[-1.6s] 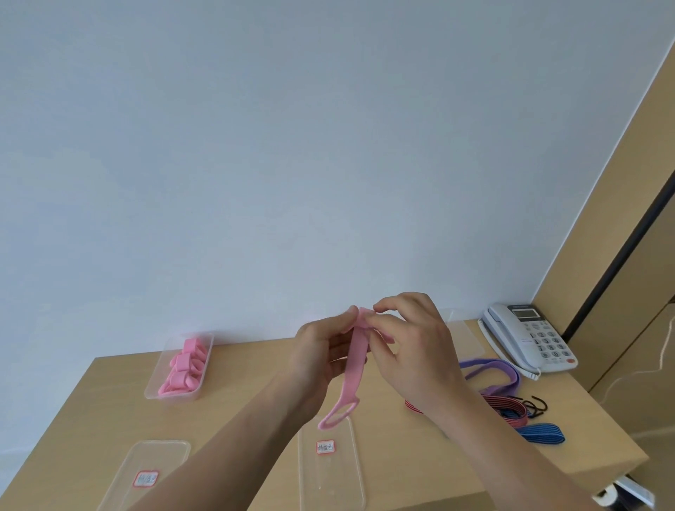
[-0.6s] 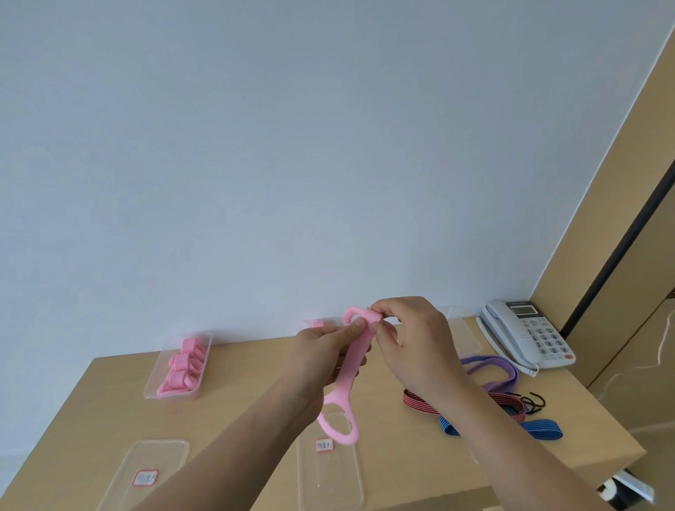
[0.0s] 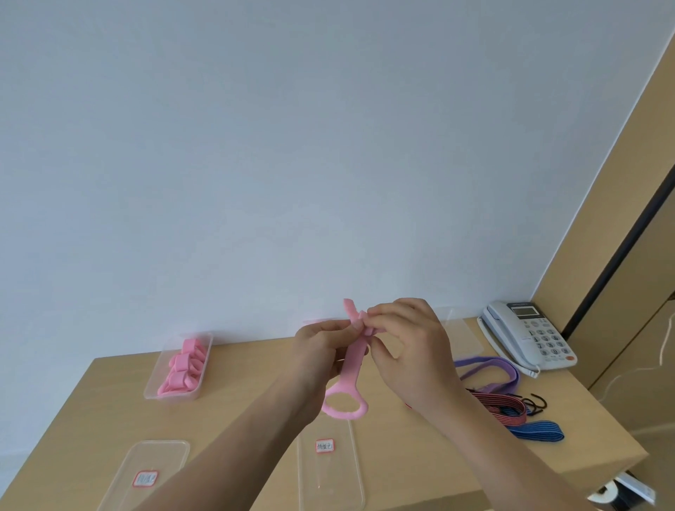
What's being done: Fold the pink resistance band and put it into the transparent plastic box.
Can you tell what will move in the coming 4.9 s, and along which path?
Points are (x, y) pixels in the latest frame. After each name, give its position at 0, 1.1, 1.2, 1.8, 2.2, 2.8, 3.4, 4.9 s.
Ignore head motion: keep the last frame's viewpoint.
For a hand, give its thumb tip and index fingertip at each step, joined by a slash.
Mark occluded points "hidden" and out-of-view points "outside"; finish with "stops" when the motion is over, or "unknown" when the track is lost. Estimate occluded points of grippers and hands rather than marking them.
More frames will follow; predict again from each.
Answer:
pink resistance band with ring handles: (353, 356) (356, 356) (354, 356) (356, 358) (347, 351) (291, 363) (300, 346) (315, 352)
left hand: (360, 325)/(370, 334) (363, 320)/(377, 338) (360, 324)/(376, 343) (364, 342)/(369, 331) (346, 337)/(349, 348) (295, 347)/(307, 356) (296, 346)/(306, 339) (307, 326)/(316, 347)
right hand: (377, 330)/(366, 320) (377, 329)/(371, 324) (372, 331)/(367, 323) (373, 332)/(363, 327) (359, 329)/(353, 319) (304, 350)/(297, 349) (307, 351)/(301, 334) (322, 362)/(323, 351)

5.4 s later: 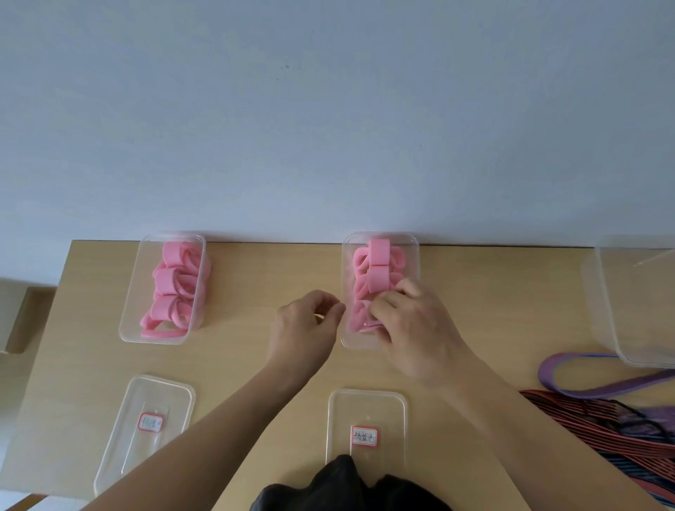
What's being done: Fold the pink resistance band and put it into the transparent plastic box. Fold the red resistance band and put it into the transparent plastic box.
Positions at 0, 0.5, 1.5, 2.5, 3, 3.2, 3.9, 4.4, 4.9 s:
red striped band with hooks: (601, 427) (601, 427) (590, 415) (584, 384) outside outside outside outside outside
blue striped band with hooks: (634, 470) (634, 470) (634, 470) (613, 459) (643, 481) stops
left hand: (338, 303)/(341, 309) (342, 317)/(337, 308) (594, 485)/(603, 425) (628, 441)/(623, 424) outside unknown
right hand: (379, 324)/(381, 323) (395, 331)/(391, 323) outside outside outside outside outside outside outside

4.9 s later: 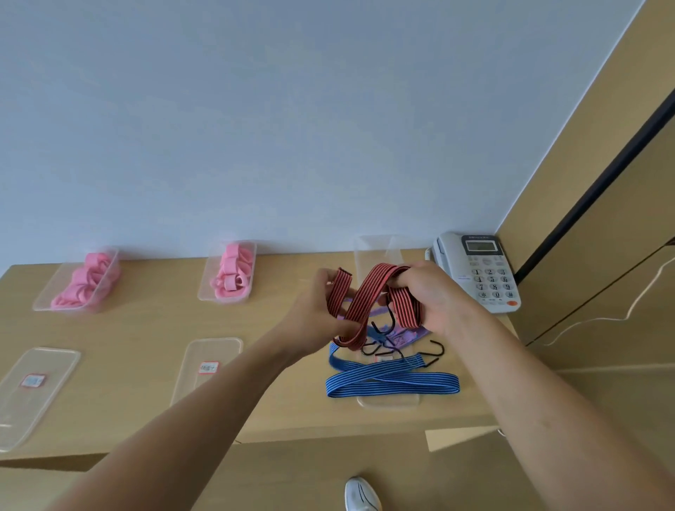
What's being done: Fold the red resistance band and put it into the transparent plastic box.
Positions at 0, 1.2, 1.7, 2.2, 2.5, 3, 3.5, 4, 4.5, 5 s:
red striped band with hooks: (368, 295) (236, 465) (270, 510) (360, 478) (423, 442) (455, 419) (462, 428) (447, 414) (430, 421) (438, 422)
left hand: (353, 326)/(347, 285) (307, 331)/(314, 336) (307, 403)/(336, 402) (362, 347)/(423, 376) (453, 392)/(476, 338) (474, 366)/(475, 333) (423, 343)/(474, 353) (440, 314)/(479, 323) (421, 324)/(454, 332) (439, 340)/(450, 344)
right hand: (392, 287)/(378, 284) (360, 278)/(301, 293) (328, 323)/(306, 318) (387, 349)/(376, 338) (455, 343)/(457, 340) (490, 313)/(496, 302) (505, 326)/(503, 304) (466, 373)/(472, 350) (469, 383)/(469, 362) (455, 353)/(449, 327)

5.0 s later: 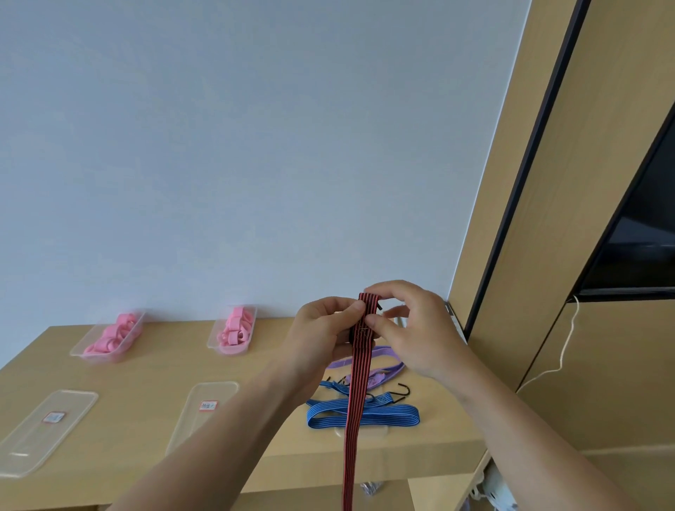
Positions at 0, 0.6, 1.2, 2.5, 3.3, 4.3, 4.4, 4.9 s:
red striped band with hooks: (362, 353) (369, 342) (358, 345) (363, 339) (356, 346) (354, 342) (356, 337) (364, 328)
left hand: (359, 305)/(369, 315) (362, 317)/(378, 339) (356, 294)/(373, 307) (358, 304)/(376, 323) (351, 296)/(369, 311) (356, 304)/(368, 314) (355, 296)/(372, 314) (358, 316)/(384, 333)
right hand: (368, 313)/(361, 295) (382, 300)/(378, 283) (382, 315)/(366, 308) (369, 303)/(368, 284) (360, 332)/(361, 308) (362, 317)/(355, 293) (366, 313)/(362, 288) (379, 289)/(379, 265)

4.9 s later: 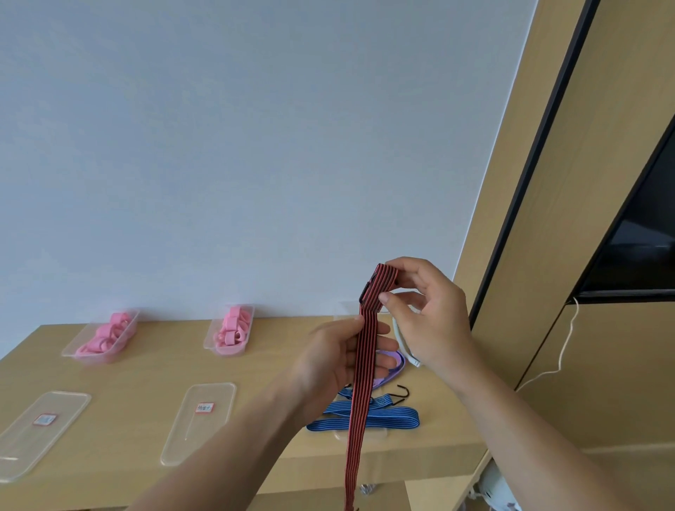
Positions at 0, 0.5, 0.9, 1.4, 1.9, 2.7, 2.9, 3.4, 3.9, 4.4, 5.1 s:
red striped band with hooks: (368, 332) (361, 349) (356, 351) (360, 354) (367, 344) (360, 356) (358, 353) (360, 349) (365, 345) (374, 336) (363, 345)
left hand: (361, 320)/(388, 337) (351, 292)/(382, 317) (353, 300)/(376, 316) (360, 314)/(381, 324) (358, 308)/(382, 329) (351, 302)/(373, 331) (355, 304)/(374, 323) (357, 311)/(373, 325) (366, 309)/(383, 328) (362, 308)/(385, 342) (362, 300)/(373, 313)
right hand: (383, 293)/(384, 268) (374, 327)/(365, 310) (363, 343)/(360, 338) (363, 329)/(358, 304) (379, 313)/(380, 286) (368, 335)/(366, 318) (367, 344)/(365, 334) (369, 322)/(371, 294) (373, 322)/(372, 289) (383, 310)/(384, 276) (368, 347)/(367, 341)

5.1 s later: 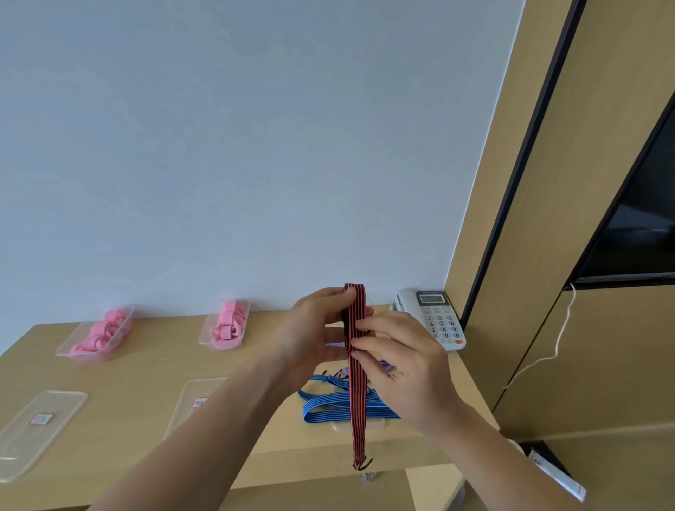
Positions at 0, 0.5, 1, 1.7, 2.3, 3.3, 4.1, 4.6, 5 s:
red striped band with hooks: (355, 337) (360, 342) (362, 338) (355, 347) (356, 347) (373, 332) (356, 344) (359, 340) (363, 346)
left hand: (353, 292)/(365, 305) (363, 310)/(359, 298) (358, 307)/(375, 335) (350, 296)/(368, 334) (358, 318)/(368, 315) (367, 308)/(385, 348) (359, 310)/(369, 319) (361, 323)/(366, 308) (372, 325)/(376, 321)
right hand: (360, 339)/(359, 333) (364, 326)/(360, 289) (371, 318)/(362, 280) (370, 324)/(365, 305) (365, 335)/(361, 317) (383, 314)/(379, 272) (365, 349)/(359, 344) (364, 325)/(362, 291) (372, 317)/(361, 307)

